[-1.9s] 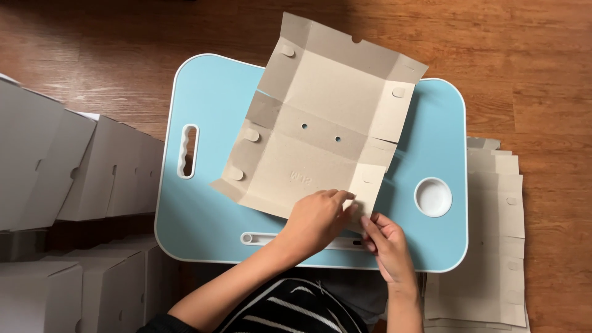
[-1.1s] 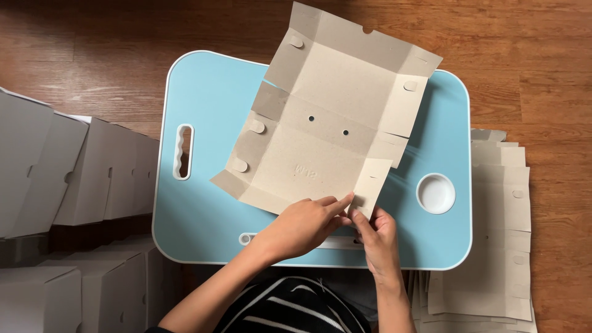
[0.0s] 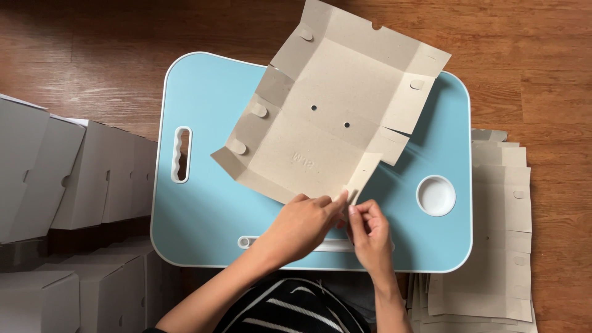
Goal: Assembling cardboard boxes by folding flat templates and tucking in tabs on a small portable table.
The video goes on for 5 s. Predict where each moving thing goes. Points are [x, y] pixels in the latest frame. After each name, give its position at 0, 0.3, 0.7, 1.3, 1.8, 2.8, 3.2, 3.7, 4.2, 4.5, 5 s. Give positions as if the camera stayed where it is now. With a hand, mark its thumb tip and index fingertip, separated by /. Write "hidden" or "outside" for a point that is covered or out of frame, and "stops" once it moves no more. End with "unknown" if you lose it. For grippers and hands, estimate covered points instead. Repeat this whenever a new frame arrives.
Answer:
white folding cardboard box: [328, 120] [327, 125] [328, 141] [316, 150] [316, 150] [306, 148] [308, 146] [307, 144] [307, 137] [305, 146] [307, 139]
left hand: [338, 219]/[345, 193] [340, 227]/[347, 201] [345, 243]/[357, 211] [365, 244]/[348, 204] [361, 181]/[357, 175] [341, 183]/[340, 179] [342, 185]/[342, 177] [339, 188]/[345, 179] [332, 193]/[347, 171] [328, 209]/[349, 181] [261, 232]/[257, 227]
right hand: [350, 209]/[352, 220] [374, 200]/[364, 200] [403, 155]/[405, 177] [368, 190]/[369, 195] [362, 193]/[376, 190] [357, 181]/[355, 194] [353, 181]/[353, 192] [353, 177]/[350, 185] [362, 181]/[353, 192] [350, 176]/[352, 191] [361, 150]/[365, 138]

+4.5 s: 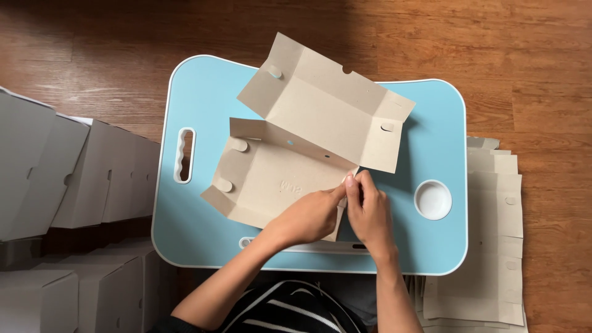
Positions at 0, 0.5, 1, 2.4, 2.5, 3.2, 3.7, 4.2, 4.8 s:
white folding cardboard box: [308, 148] [310, 141] [325, 136] [301, 161] [301, 160] [295, 151] [285, 162] [281, 167] [282, 162]
left hand: [330, 210]/[350, 183] [263, 232]/[259, 228] [338, 190]/[332, 199] [350, 203]/[357, 192] [348, 201]/[356, 192] [342, 199]/[354, 186] [355, 234]/[353, 164] [320, 199]/[331, 164] [326, 191]/[341, 166]
right hand: [351, 178]/[353, 193] [363, 153]/[366, 142] [441, 216]/[435, 168] [372, 201]/[377, 215] [371, 200]/[375, 215] [358, 196]/[363, 202] [357, 188]/[395, 162] [350, 191]/[378, 167] [337, 185]/[353, 167]

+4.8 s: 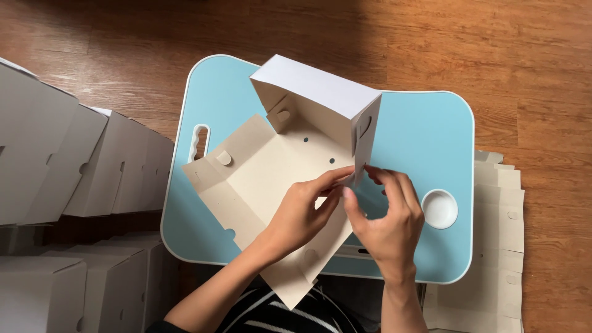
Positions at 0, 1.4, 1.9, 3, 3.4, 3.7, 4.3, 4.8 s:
white folding cardboard box: [298, 162] [291, 157] [290, 155] [359, 144] [358, 150] [351, 154] [361, 165] [366, 170]
left hand: [339, 193]/[355, 169] [334, 186]/[333, 191] [331, 193]/[343, 194] [369, 144]/[384, 127] [303, 199]/[354, 164] [314, 243]/[338, 198] [300, 212]/[307, 215] [310, 197]/[288, 219]
right hand: [351, 187]/[367, 170] [358, 184]/[354, 178] [349, 185]/[351, 184] [311, 228]/[385, 202] [312, 237]/[368, 185] [359, 225]/[387, 187] [376, 209]/[382, 214] [368, 220]/[375, 215]

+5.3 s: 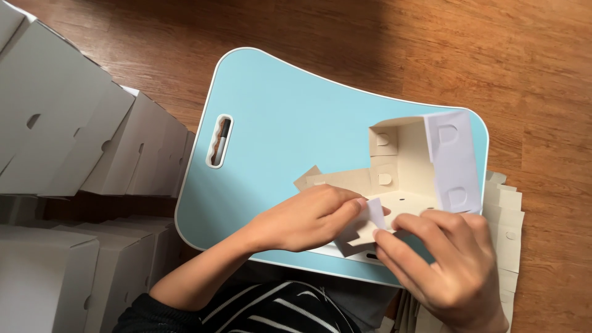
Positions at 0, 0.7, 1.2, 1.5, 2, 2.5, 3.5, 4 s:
white folding cardboard box: [405, 185] [402, 184] [401, 179] [407, 172] [411, 156] [396, 160] [370, 159] [379, 164]
left hand: [362, 201]/[335, 225] [359, 209]/[335, 234] [370, 209]/[351, 241] [358, 199]/[354, 225] [368, 181]/[386, 171] [364, 95]/[390, 104] [393, 202]/[400, 193] [378, 181]/[384, 177]
right hand: [379, 235]/[382, 234] [387, 228]/[369, 226] [389, 223]/[371, 224] [397, 214]/[378, 203] [433, 218]/[460, 201] [348, 235]/[423, 241] [388, 211]/[444, 185] [417, 209]/[440, 200]

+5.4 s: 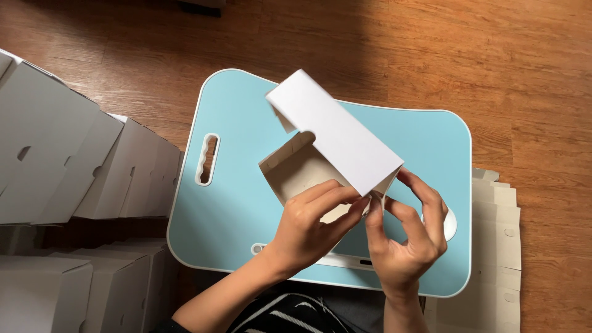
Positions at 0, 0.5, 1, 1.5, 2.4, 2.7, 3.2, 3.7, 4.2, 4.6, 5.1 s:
white folding cardboard box: [333, 155] [324, 143] [309, 160] [317, 174] [299, 191] [295, 193] [306, 190] [318, 185] [143, 252] outside outside
left hand: [364, 201]/[359, 200] [353, 188]/[351, 184] [368, 215]/[376, 189] [270, 184]/[229, 124] [221, 190]/[254, 202] [230, 199]/[254, 201] [297, 190]/[301, 157] [291, 180]/[285, 142] outside outside outside
right hand: [379, 195]/[380, 202] [364, 203]/[373, 187] [374, 186]/[380, 173] [388, 168]/[396, 174] [360, 222]/[369, 206] [341, 231]/[355, 214] [351, 195]/[364, 162] [351, 195]/[373, 169] [220, 232]/[219, 167] outside outside

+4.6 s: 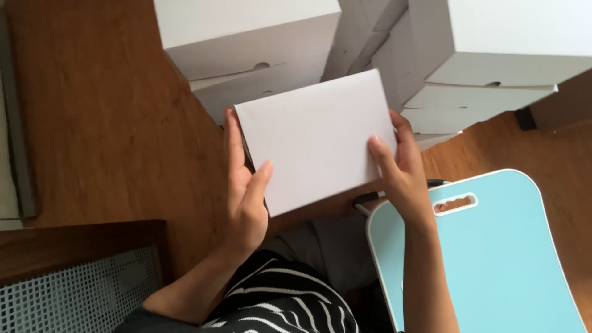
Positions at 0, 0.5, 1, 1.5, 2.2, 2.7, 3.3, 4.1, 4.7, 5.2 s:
white folding cardboard box: [316, 141] [306, 138] [301, 146] [306, 150] hidden hidden hidden hidden hidden hidden
left hand: [266, 163]/[230, 110] [261, 158]/[233, 123] [256, 173]/[235, 136] [221, 201]/[221, 185] outside outside outside outside [543, 310]/[536, 301] outside
right hand: [376, 138]/[383, 108] [356, 125]/[361, 111] [368, 136]/[361, 131] [402, 159]/[384, 138] outside outside outside outside outside outside

